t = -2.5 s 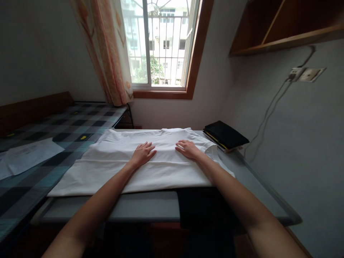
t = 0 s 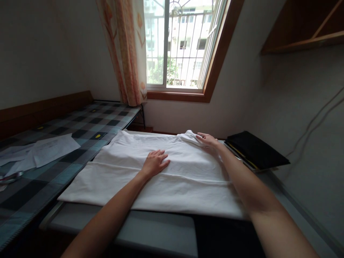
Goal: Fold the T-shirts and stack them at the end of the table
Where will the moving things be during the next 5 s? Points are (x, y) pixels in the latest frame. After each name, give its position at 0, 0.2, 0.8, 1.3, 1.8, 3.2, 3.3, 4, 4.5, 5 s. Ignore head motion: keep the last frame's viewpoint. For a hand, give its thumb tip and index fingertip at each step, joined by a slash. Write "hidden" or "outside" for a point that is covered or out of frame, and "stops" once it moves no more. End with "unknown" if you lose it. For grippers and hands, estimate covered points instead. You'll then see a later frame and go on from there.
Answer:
right hand: (196, 136)/(198, 134) (193, 133)/(195, 134) (197, 135)/(195, 134) (196, 151)/(196, 152) (192, 158)/(187, 157) (212, 144)/(210, 140) (213, 144)/(211, 141) (217, 142)/(215, 140) (215, 144)/(214, 143) (216, 140)/(213, 140)

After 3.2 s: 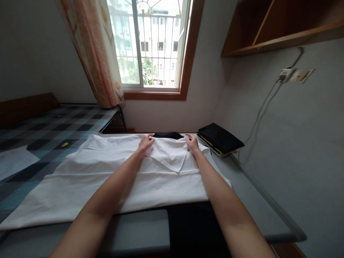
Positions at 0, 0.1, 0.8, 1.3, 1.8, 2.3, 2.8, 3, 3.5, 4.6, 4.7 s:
right hand: (185, 138)/(184, 134) (186, 138)/(185, 135) (189, 135)/(189, 134) (189, 138)/(188, 137) (189, 134)/(188, 134) (189, 135)/(188, 133) (173, 143)/(174, 137) (175, 142)/(175, 137) (178, 139)/(177, 138) (171, 148)/(170, 141) (171, 148)/(170, 141)

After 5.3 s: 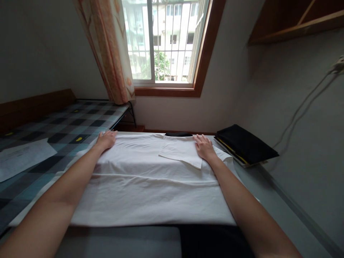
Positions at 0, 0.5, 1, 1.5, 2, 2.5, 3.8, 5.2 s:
white T-shirt: (152, 174) (152, 174) (150, 173) (149, 174) (148, 173) (146, 181) stops
left hand: (114, 138)/(117, 132) (114, 138)/(114, 136) (106, 135)/(105, 136) (93, 138)/(92, 139) (91, 142)/(92, 142) (72, 160)/(77, 159) (69, 171)/(74, 168) (71, 171)/(77, 167)
right hand: (195, 143)/(193, 136) (196, 144)/(194, 135) (196, 144)/(194, 135) (195, 143)/(194, 135) (197, 137)/(195, 138) (214, 159)/(211, 158) (213, 160)/(211, 158) (157, 172)/(157, 171)

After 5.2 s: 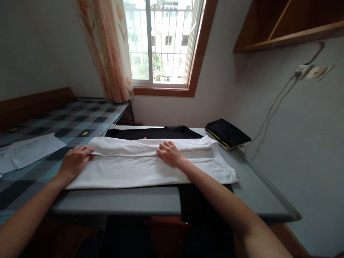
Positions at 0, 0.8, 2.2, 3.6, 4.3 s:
left hand: (90, 154)/(93, 152) (87, 163)/(89, 163) (100, 169)/(105, 167) (154, 150)/(154, 149) (124, 138)/(118, 142)
right hand: (160, 153)/(160, 154) (169, 156)/(168, 156) (188, 154)/(182, 150) (209, 150)/(210, 151) (213, 137)/(212, 136)

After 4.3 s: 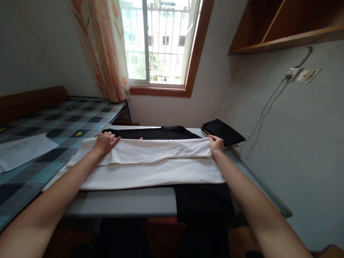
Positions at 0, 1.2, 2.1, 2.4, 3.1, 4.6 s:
left hand: (120, 138)/(114, 142) (86, 164)/(91, 165) (117, 161)/(124, 159) (151, 160)/(155, 159) (161, 160)/(161, 161) (119, 140)/(110, 146)
right hand: (209, 138)/(208, 136) (205, 153)/(203, 152) (207, 153)/(205, 153) (206, 153)/(204, 153) (206, 155)/(206, 156) (201, 137)/(200, 138)

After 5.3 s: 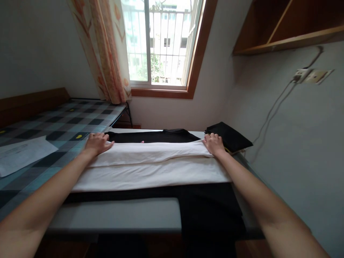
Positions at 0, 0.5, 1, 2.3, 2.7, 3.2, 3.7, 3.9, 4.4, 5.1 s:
white T-shirt: (150, 164) (146, 165) (148, 165) (149, 164) (149, 164) (149, 164) (158, 163) (169, 163) stops
left hand: (115, 141)/(108, 141) (158, 162)/(155, 161) (156, 156)/(156, 157) (90, 145)/(86, 151) (87, 154)/(81, 159) (91, 152)/(80, 156) (117, 138)/(112, 136) (156, 144)/(152, 143) (132, 139)/(131, 140) (137, 139)/(130, 140)
right hand: (204, 139)/(206, 138) (204, 156)/(203, 154) (206, 156)/(208, 158) (200, 147)/(200, 145) (201, 148)/(199, 147) (201, 148)/(199, 147) (201, 148)/(199, 148) (201, 148)/(199, 147) (182, 153)/(181, 155) (152, 168)/(154, 167)

